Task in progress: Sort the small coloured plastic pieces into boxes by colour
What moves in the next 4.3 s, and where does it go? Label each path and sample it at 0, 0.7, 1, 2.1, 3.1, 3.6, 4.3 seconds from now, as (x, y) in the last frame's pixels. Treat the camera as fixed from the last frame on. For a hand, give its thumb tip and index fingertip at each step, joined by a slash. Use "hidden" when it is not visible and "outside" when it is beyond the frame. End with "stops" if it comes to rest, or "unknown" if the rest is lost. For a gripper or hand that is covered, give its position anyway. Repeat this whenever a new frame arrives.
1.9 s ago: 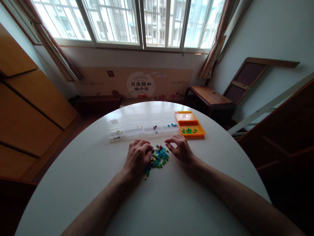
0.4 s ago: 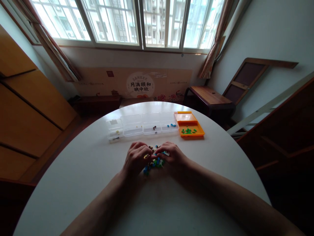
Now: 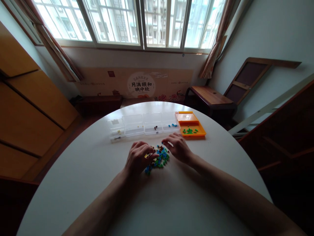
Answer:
small blue plastic piece: hidden hidden hidden hidden (157, 151) (169, 133) hidden
left hand: (159, 155)/(152, 155) (154, 150)/(159, 145) (151, 152)/(159, 147) (153, 153)/(156, 154) (158, 152)/(155, 153) (158, 152)/(154, 154) (154, 150)/(158, 150)
right hand: (164, 143)/(162, 144) (173, 135)/(171, 134) (170, 141)/(168, 140) (170, 143)/(167, 143) (160, 152)/(157, 154) (171, 133)/(168, 134) (173, 136)/(170, 136)

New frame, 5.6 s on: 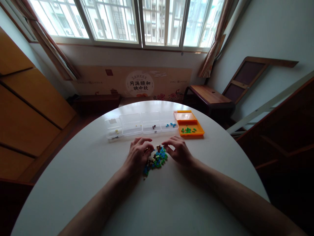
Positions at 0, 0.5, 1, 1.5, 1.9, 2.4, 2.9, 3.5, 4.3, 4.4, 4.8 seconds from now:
small blue plastic piece: hidden (156, 151) (169, 132) (175, 123) hidden hidden hidden hidden hidden hidden hidden
small blue plastic piece: hidden hidden hidden hidden hidden hidden hidden hidden (156, 150) (156, 150) (163, 143)
right hand: (165, 146)/(161, 147) (158, 152)/(158, 153) (171, 133)/(170, 134) (177, 124)/(175, 123) (174, 135)/(172, 135) (171, 140)/(169, 142) (170, 141)/(168, 142) (168, 144)/(166, 145) (157, 154)/(158, 153) (156, 154)/(157, 153) (163, 145)/(163, 146)

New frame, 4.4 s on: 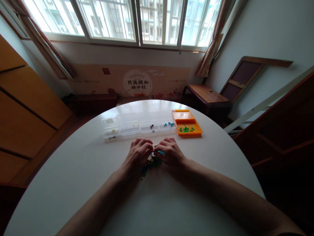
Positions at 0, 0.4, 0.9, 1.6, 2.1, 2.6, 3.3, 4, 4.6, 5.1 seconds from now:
small blue plastic piece: (154, 150) (161, 143) (174, 123) hidden hidden hidden hidden hidden hidden hidden
small blue plastic piece: hidden hidden hidden hidden hidden (152, 151) (159, 146) (171, 123) hidden hidden
left hand: (152, 149)/(153, 151) (153, 150)/(152, 150) (151, 152)/(152, 151) (146, 153)/(153, 152) (150, 153)/(151, 155) (152, 151)/(152, 153) (153, 152)/(153, 153) (152, 152)/(152, 154) (153, 161)/(159, 160) (153, 160)/(158, 159)
right hand: (154, 154)/(155, 153) (161, 144)/(161, 145) (175, 123)/(174, 124) (169, 133)/(169, 133) (165, 145)/(164, 145) (161, 150)/(159, 150) (160, 147)/(160, 148) (171, 123)/(171, 124) (170, 138)/(169, 139) (168, 141)/(167, 141)

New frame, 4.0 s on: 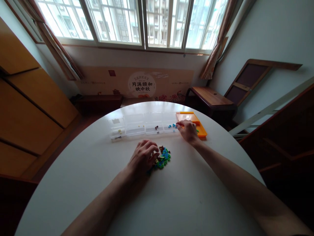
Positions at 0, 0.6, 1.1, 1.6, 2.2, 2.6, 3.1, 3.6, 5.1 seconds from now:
left hand: (158, 153)/(158, 154) (159, 161)/(165, 161) (159, 160)/(164, 159) (158, 159)/(162, 159) (159, 159)/(162, 160) (161, 160)/(163, 160) (160, 153)/(160, 155) (163, 155)/(160, 155) (159, 157)/(164, 156)
right hand: (177, 124)/(176, 125) (175, 140)/(174, 140) (174, 142)/(173, 142) (174, 142)/(173, 144) (172, 144)/(172, 145) (172, 145)/(170, 146) (164, 155)/(164, 154) (161, 156)/(163, 157) (174, 145)/(174, 146)

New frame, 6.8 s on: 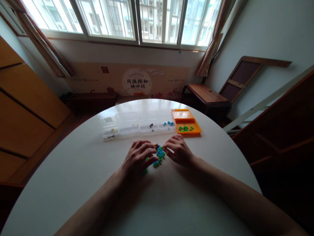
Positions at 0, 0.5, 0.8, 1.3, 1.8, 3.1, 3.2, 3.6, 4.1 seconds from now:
small green plastic piece: (162, 147) (185, 127) (183, 130) hidden hidden hidden hidden hidden hidden
small green plastic piece: hidden hidden hidden hidden (158, 154) (182, 130) hidden hidden hidden
left hand: (158, 158)/(158, 154) (152, 153)/(156, 154) (150, 166)/(157, 164) (155, 162)/(158, 163) (157, 155)/(158, 154) (158, 163)/(161, 162) (158, 162)/(161, 162) (159, 158)/(161, 157) (158, 155)/(158, 155)
right hand: (164, 148)/(164, 150) (186, 127)/(184, 127) (183, 129)/(182, 129) (181, 131)/(180, 131) (160, 157)/(160, 155) (183, 129)/(182, 130) (180, 131)/(179, 132) (164, 150)/(163, 149) (159, 156)/(158, 155)

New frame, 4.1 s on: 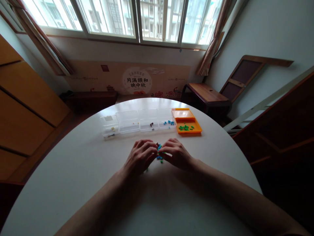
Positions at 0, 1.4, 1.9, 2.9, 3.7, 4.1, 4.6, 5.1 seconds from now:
small green plastic piece: hidden hidden (160, 154) (171, 137) (183, 129) hidden hidden hidden
left hand: (158, 154)/(158, 154) (161, 163)/(162, 164) (159, 157)/(162, 156) (157, 154)/(155, 153) (138, 142)/(142, 142) (146, 146)/(147, 143) (147, 145)/(147, 147) (147, 146)/(149, 146)
right hand: (159, 155)/(158, 154) (177, 133)/(175, 133) (164, 151)/(162, 150) (173, 137)/(171, 139) (183, 129)/(181, 129) (179, 133)/(177, 133) (175, 136)/(173, 136) (173, 137)/(171, 138)

